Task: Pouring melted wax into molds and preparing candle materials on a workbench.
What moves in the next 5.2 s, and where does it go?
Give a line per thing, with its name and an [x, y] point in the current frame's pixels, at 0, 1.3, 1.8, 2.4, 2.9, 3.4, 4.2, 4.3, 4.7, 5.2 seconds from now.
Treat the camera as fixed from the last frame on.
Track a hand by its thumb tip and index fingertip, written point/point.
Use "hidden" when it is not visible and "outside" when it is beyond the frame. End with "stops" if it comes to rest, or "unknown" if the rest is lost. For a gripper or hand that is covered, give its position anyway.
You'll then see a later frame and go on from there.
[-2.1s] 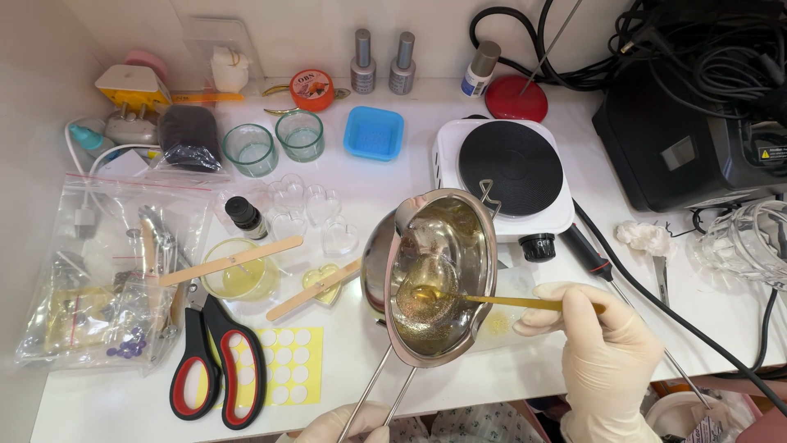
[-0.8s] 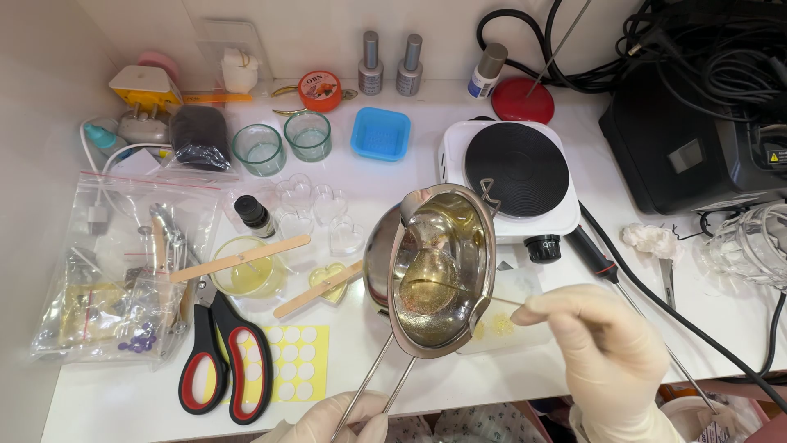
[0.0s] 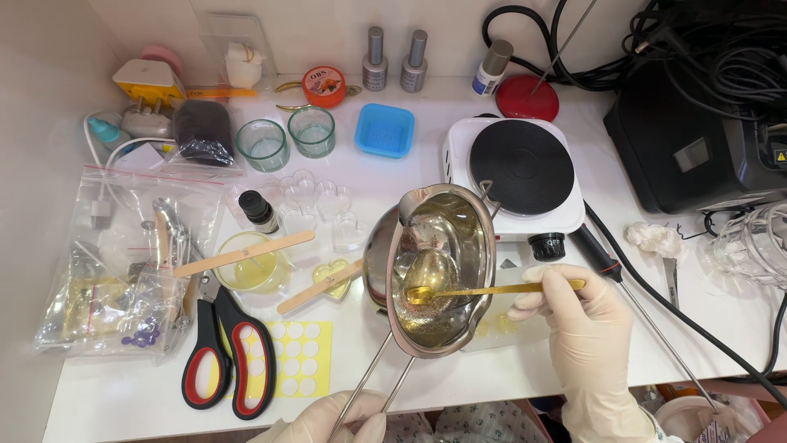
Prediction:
steel melting pot with wire handle: [437, 271] [437, 275] [437, 277] [430, 275] [423, 265] [393, 242] stops
long gold spoon: [497, 290] [499, 298] [494, 294] [489, 306] [517, 304] [550, 296] [541, 318] [541, 317] [562, 307] [561, 297]
left hand: [367, 422]/[367, 410] [369, 428]/[374, 418] [370, 424]/[373, 421] [366, 427]/[368, 414] [363, 412]/[360, 397] [340, 398]/[337, 382] [339, 397]/[340, 382] stops
right hand: [548, 277]/[537, 271] [561, 277]/[543, 270] [550, 290]/[541, 283] [542, 290]/[527, 286] [581, 283]/[563, 278] [609, 292]/[601, 288] [594, 337]/[591, 329] [593, 338]/[590, 331] [621, 317]/[618, 310] [620, 298]/[615, 291]

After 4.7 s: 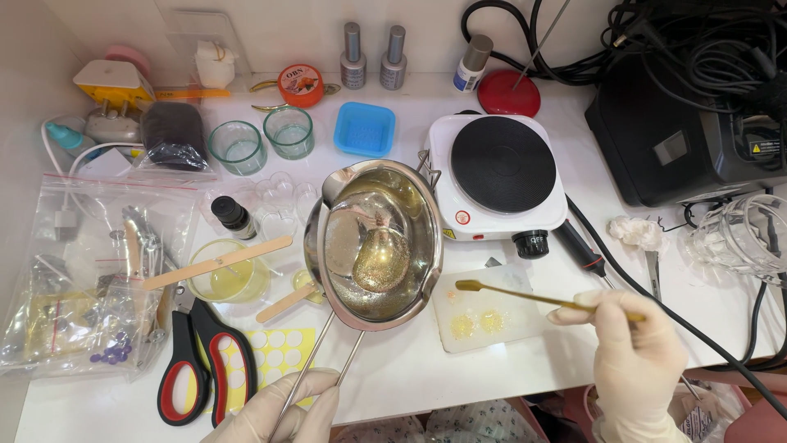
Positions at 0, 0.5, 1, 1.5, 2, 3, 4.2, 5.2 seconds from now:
steel melting pot with wire handle: [378, 245] [380, 243] [457, 220] [552, 135] [548, 150] stops
long gold spoon: [547, 300] [546, 290] [649, 240] [662, 176] [614, 175] [583, 182] stops
glass jar of yellow wax: [228, 273] [228, 273] [228, 273] [228, 273] [228, 273] [228, 273] [228, 273] [193, 260]
left hand: [324, 399]/[325, 381] [327, 399]/[326, 378] [370, 356]/[381, 347] [464, 225]/[473, 238] [383, 226]/[436, 249] [462, 359]/[443, 274] [265, 331]/[180, 255] [218, 293]/[189, 235]
right hand: [603, 309]/[601, 302] [602, 290]/[598, 284] [780, 239]/[727, 233] [733, 192]/[703, 176] [667, 183]/[647, 165] [548, 301]/[546, 302] [566, 294]/[557, 311] [576, 284]/[563, 300]

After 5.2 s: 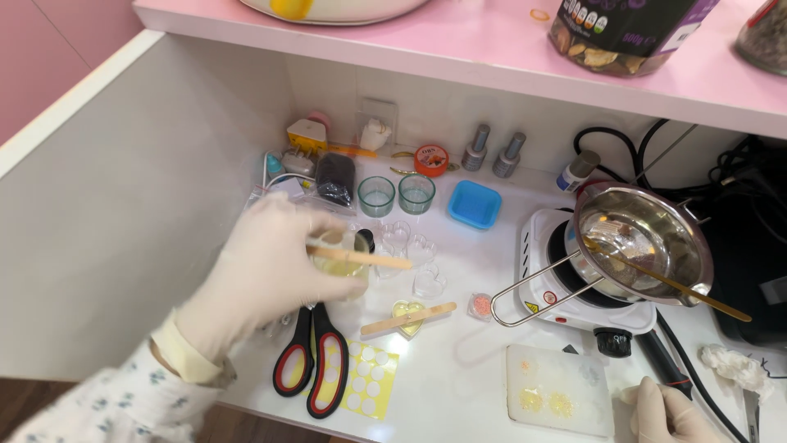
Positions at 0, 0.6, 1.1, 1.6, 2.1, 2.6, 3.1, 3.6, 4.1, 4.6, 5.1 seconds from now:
glass jar of yellow wax: [339, 258] [505, 188] [598, 219] [518, 219] [538, 228] [460, 250] [355, 276] [356, 273] [357, 273] [364, 275] [367, 277]
wooden craft stick: [360, 257] [565, 102] [700, 128] [575, 133] [627, 121] [509, 170] [365, 251] [362, 253] [360, 255] [364, 260] [360, 271]
left hand: [354, 285]/[343, 241] [545, 183]/[484, 142] [655, 232]/[573, 175] [566, 235]/[499, 179] [597, 241]/[523, 176] [492, 268]/[466, 192] [365, 304]/[347, 265] [362, 300]/[352, 259] [365, 304]/[353, 248] [354, 301]/[355, 261] [357, 300]/[354, 264]
right hand: [644, 385]/[628, 399] [675, 384]/[648, 395] [766, 330]/[731, 286] [736, 227]/[692, 168] [706, 237]/[643, 196] [715, 253]/[662, 218] [669, 254]/[631, 231] [590, 343]/[548, 308] [401, 300]/[382, 252] [414, 281]/[392, 242] [411, 288]/[391, 248]

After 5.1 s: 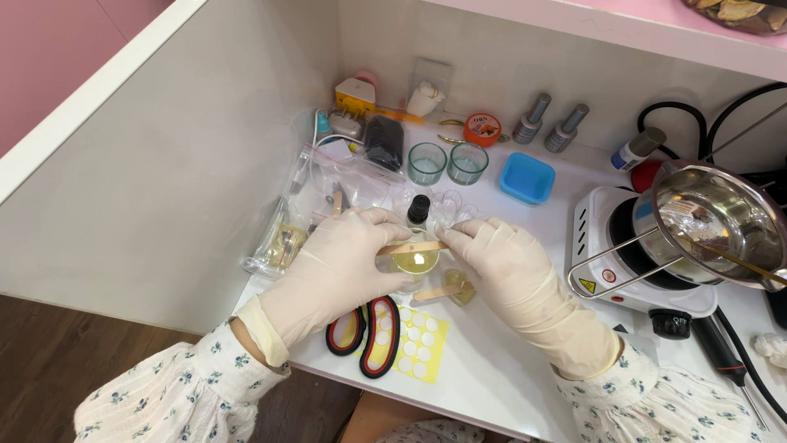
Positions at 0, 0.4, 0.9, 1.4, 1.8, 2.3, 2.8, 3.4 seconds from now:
wooden craft stick: [445, 292] [445, 292] [478, 287] [480, 290] [479, 290] [454, 293] stops
small jar of pink bits: [524, 290] [524, 290] [524, 290] [524, 290] [524, 290] [536, 304] [550, 320] [550, 427]
left hand: [406, 278]/[402, 240] [441, 300]/[439, 250] [452, 309]/[463, 269] [444, 296]/[457, 259] [461, 328]/[459, 273] [529, 320]/[533, 275] [547, 329]/[548, 305] [551, 413]/[559, 408]
right hand: [461, 270]/[443, 226] [491, 274]/[486, 244] [494, 296]/[484, 274] [494, 296]/[489, 282] [543, 326]/[529, 295] [657, 394]/[657, 363] [630, 417]/[614, 394] [567, 395]/[532, 381]

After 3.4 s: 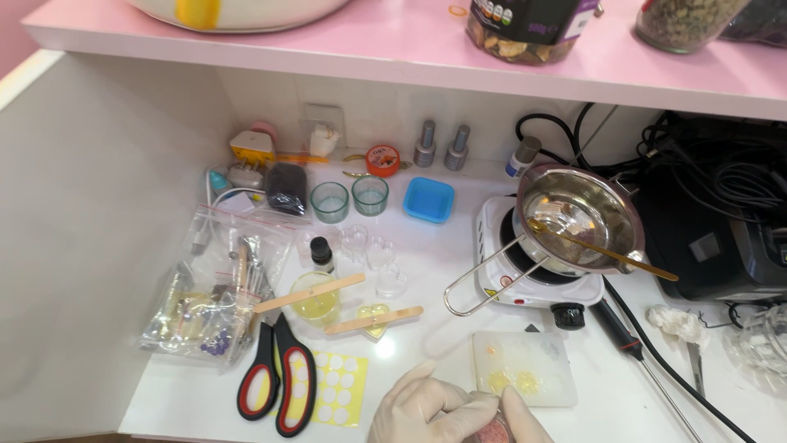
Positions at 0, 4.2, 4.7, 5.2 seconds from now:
small jar of pink bits: [491, 431] [252, 224] stops

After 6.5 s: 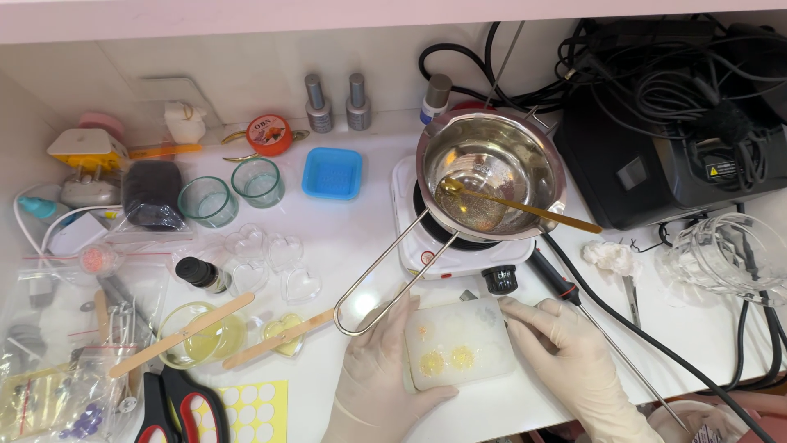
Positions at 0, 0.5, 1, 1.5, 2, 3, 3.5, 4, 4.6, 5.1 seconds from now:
yellow sheet of white sticker dots: [250, 413] [250, 413] [250, 413] [250, 413] [250, 413] [268, 434] outside [394, 437] outside [456, 394]
left hand: [453, 393]/[409, 300] [455, 394]/[411, 297] [456, 395]/[414, 299] [392, 421]/[380, 385] outside/[198, 425] outside outside outside/[336, 442] outside/[420, 442] [33, 331]/outside
right hand: [514, 332]/[500, 311] [513, 339]/[504, 311] [517, 337]/[507, 308] [538, 337]/[528, 309] outside outside/[290, 410] outside/[333, 428] [441, 442]/[425, 435] outside/[488, 346] [515, 424]/[508, 392]

